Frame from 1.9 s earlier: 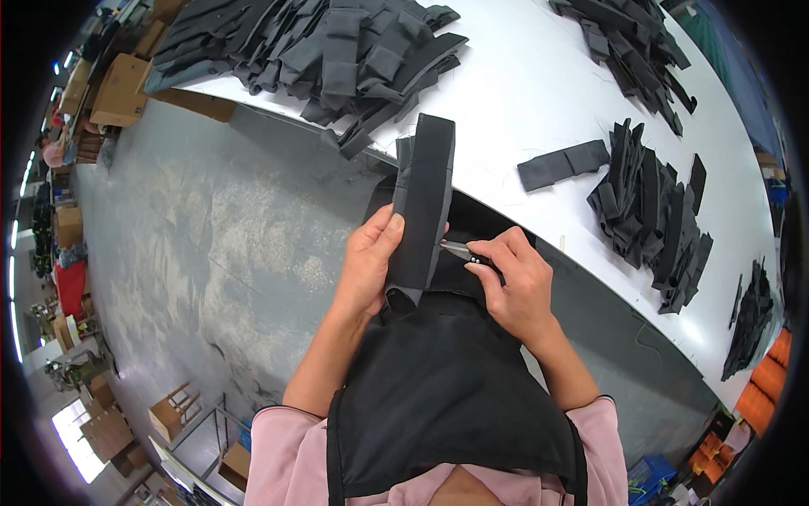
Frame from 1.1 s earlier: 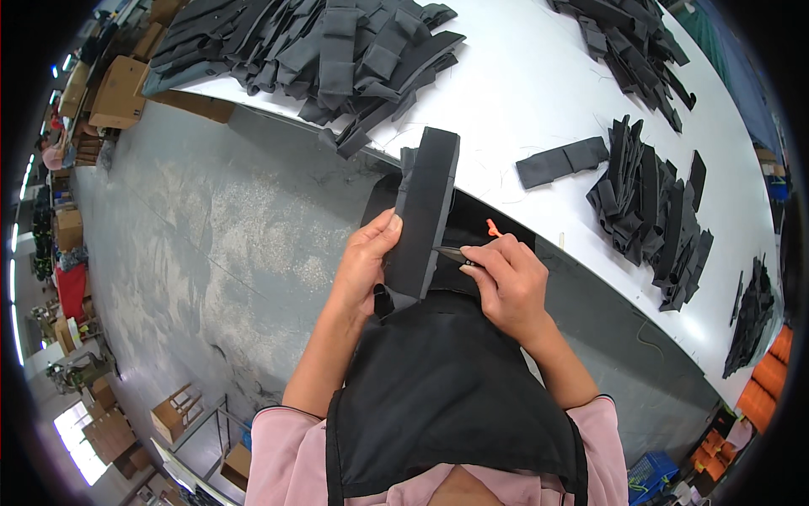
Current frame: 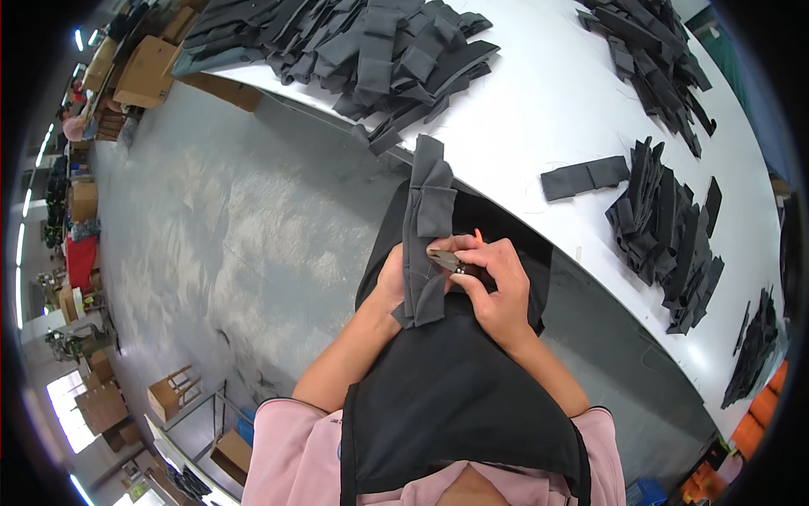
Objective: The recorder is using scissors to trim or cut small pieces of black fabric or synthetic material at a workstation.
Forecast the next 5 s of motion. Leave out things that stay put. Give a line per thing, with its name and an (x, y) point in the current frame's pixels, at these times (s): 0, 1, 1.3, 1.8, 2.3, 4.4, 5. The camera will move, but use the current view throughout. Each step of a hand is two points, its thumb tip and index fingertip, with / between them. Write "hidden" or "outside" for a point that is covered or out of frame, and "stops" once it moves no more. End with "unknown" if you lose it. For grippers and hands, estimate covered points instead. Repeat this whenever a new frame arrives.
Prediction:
black fabric strip: (427, 231) (441, 233) (435, 243) (437, 243) (442, 246) (449, 255) (457, 268)
thread snips with orange cord: (456, 266) (465, 285) (462, 289) (490, 239) (492, 243) (476, 246) (524, 223)
left hand: (430, 230)/(431, 253) (435, 226)/(475, 239) (424, 218)/(457, 214) (432, 224)/(449, 230) (446, 231)/(451, 234) (463, 259)/(446, 209) (457, 207)/(487, 200)
right hand: (459, 274)/(464, 257) (440, 291)/(451, 264) (442, 286)/(449, 269) (488, 249)/(495, 221) (495, 252)/(499, 226) (485, 249)/(487, 236) (511, 220)/(525, 202)

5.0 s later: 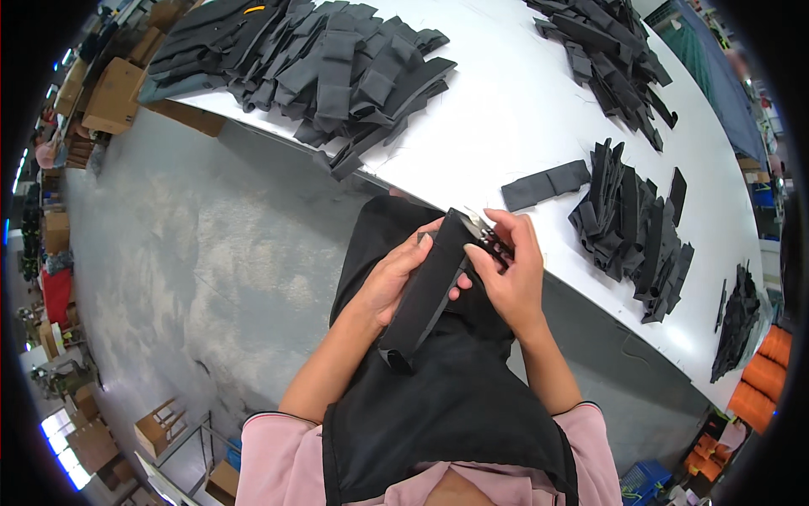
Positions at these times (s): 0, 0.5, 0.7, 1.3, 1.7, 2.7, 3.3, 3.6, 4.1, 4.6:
black fabric strip: (427, 288) (427, 297) (416, 293) (419, 303) (418, 303) (436, 245) (435, 241) (436, 244) (433, 248) (433, 293)
thread snips with orange cord: (489, 240) (501, 224) (500, 246) (510, 247) (502, 250) (500, 256) (494, 268) (489, 264) (501, 264) (496, 258)
left hand: (423, 231)/(452, 220) (441, 247)/(465, 238) (427, 239)/(455, 229) (439, 256)/(467, 246) (438, 252)/(464, 245) (446, 262)/(445, 230) (444, 264)/(447, 233) (446, 268)/(446, 240) (445, 259)/(439, 241) (446, 252)/(460, 238)
right hand: (476, 239)/(489, 220) (498, 225)/(493, 207) (500, 251)/(499, 228) (510, 254)/(502, 230) (503, 256)/(495, 234) (498, 264)/(504, 244) (490, 272)/(500, 253) (485, 267)/(493, 247) (491, 270)/(501, 250) (488, 260)/(496, 243)

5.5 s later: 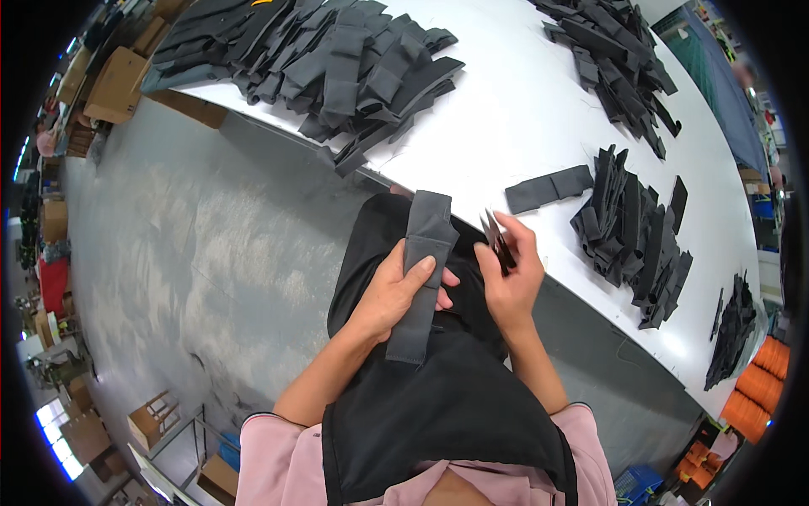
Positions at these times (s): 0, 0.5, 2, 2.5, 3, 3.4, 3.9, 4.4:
black fabric strip: (421, 278) (421, 281) (426, 292) (440, 256) (437, 246) (443, 255) (430, 270) (431, 271)
thread snips with orange cord: (498, 243) (462, 267) (470, 258) (458, 276) (457, 274) (473, 274) (461, 298) (445, 286)
left hand: (433, 256)/(437, 252) (432, 262)/(438, 256) (441, 290)/(446, 280) (438, 272)/(436, 263) (430, 266)/(420, 251) (442, 269)/(433, 258) (438, 273)/(430, 265) (433, 284)/(434, 274)
right hand: (481, 245)/(495, 219) (464, 271)/(466, 252) (467, 273)/(462, 248) (463, 286)/(465, 260) (457, 281)/(461, 260) (463, 284)/(474, 260) (459, 294)/(451, 280) (447, 289)/(450, 269)

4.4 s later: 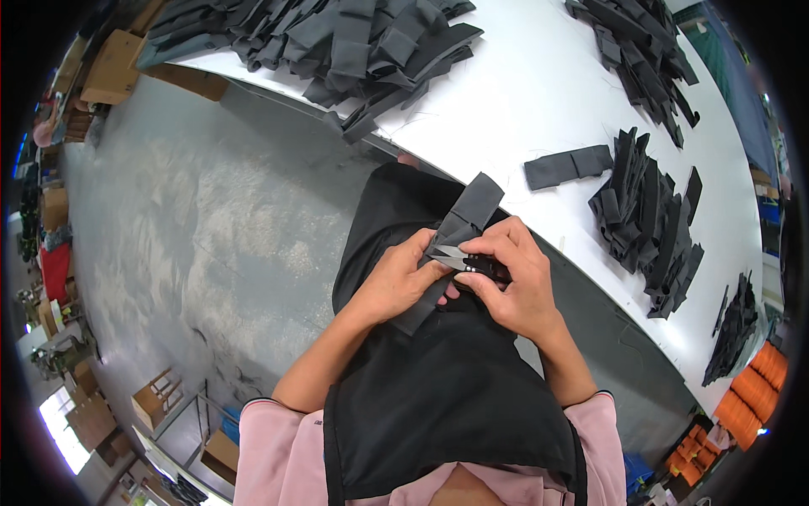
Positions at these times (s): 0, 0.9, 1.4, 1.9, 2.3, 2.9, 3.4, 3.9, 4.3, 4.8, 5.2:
black fabric strip: (449, 245) (442, 232) (444, 232) (442, 232) (446, 228) (443, 238) (449, 243) (450, 236) (444, 233) (408, 189) (404, 193)
thread snips with orange cord: (466, 263) (482, 263) (474, 263) (485, 261) (473, 262) (492, 231) (495, 238) (473, 232) (488, 210) (464, 284) (462, 285)
left hand: (452, 260)/(452, 249) (439, 235)/(444, 217) (434, 228)/(447, 211) (445, 232)/(450, 217) (444, 228)/(450, 208) (445, 243)/(450, 224) (450, 251)/(451, 223) (449, 255)/(447, 219) (447, 228)/(453, 217) (398, 177)/(416, 174) (393, 177)/(411, 182)
right hand: (469, 266)/(473, 245) (478, 272)/(483, 252) (474, 273)/(481, 254) (479, 266)/(486, 250) (477, 272)/(484, 253) (493, 239)/(501, 219) (493, 242)/(500, 222) (479, 246)/(476, 217) (478, 215)/(479, 197) (468, 292)/(472, 273) (464, 294)/(465, 277)

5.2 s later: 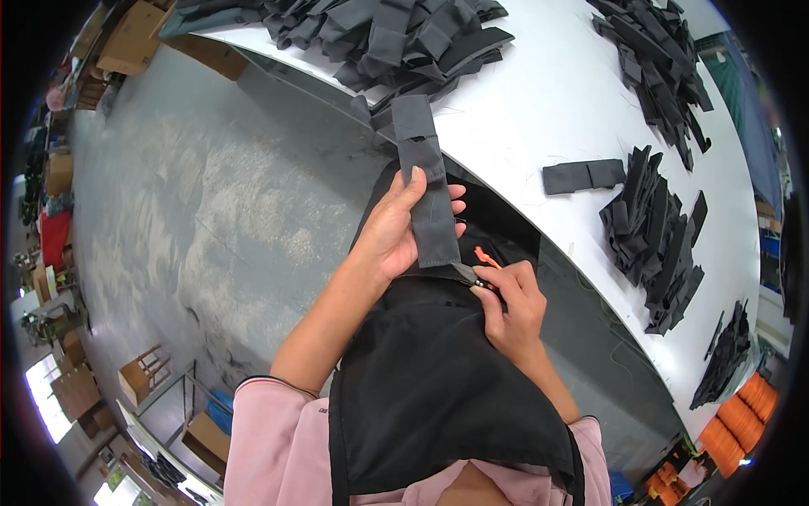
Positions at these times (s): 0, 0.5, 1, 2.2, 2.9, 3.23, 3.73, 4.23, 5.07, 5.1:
black fabric strip: (426, 182) (422, 187) (429, 195) (439, 189) (442, 191) (442, 194) (443, 196) (446, 197) (467, 233) (468, 235)
thread snips with orange cord: (475, 278) (484, 277) (492, 274) (483, 259) (483, 264) (486, 263) (471, 268) (457, 264) (537, 202) (535, 193)
left hand: (418, 164)/(433, 172) (403, 167)/(437, 175) (410, 174)/(447, 184) (441, 169)/(449, 163) (446, 174)/(451, 174) (446, 176)/(451, 176) (444, 179)/(450, 176) (446, 181)/(454, 180) (463, 250)/(453, 210) (461, 250)/(450, 215)
right hand: (476, 288)/(479, 271) (476, 286)/(485, 264) (485, 282)/(490, 266) (487, 268)/(490, 245) (484, 271)/(490, 252) (485, 271)/(491, 254) (476, 273)/(479, 253) (464, 272)/(465, 256) (505, 199)/(506, 194) (511, 192)/(510, 192)

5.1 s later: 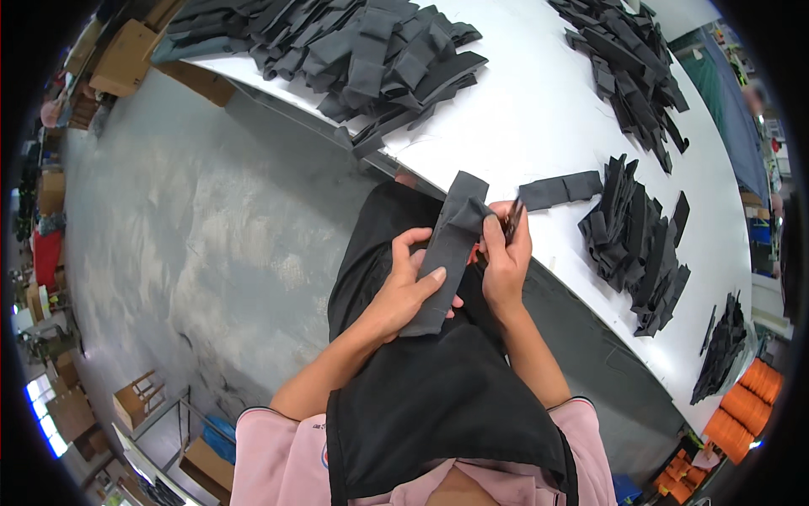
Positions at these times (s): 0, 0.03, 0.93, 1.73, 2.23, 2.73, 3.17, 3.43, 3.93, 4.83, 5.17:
black fabric strip: (449, 254) (449, 256) (434, 268) (437, 270) (439, 273) (433, 257) (455, 240) (449, 245) (442, 247) (441, 252) (443, 254)
thread snips with orange cord: (513, 220) (511, 212) (494, 274) (493, 276) (474, 273) (479, 315) (486, 259) (484, 242) (480, 262) stops
left hand: (445, 270)/(435, 233) (444, 270)/(432, 238) (445, 271)/(430, 261) (444, 276)/(448, 255) (447, 280)/(449, 268) (439, 205)/(430, 233) (446, 246)/(443, 225) (452, 263)/(444, 261) (449, 252)/(440, 260) (451, 263)/(438, 265) (452, 271)/(440, 266)
right hand: (483, 219)/(484, 215) (488, 213)/(488, 213) (483, 281)/(494, 259) (487, 281)/(492, 262) (471, 282)/(476, 259) (462, 310)/(468, 280) (460, 263)/(461, 265) (462, 258)/(458, 255) (478, 270)/(489, 252) (480, 272)/(486, 254) (486, 275)/(491, 256)

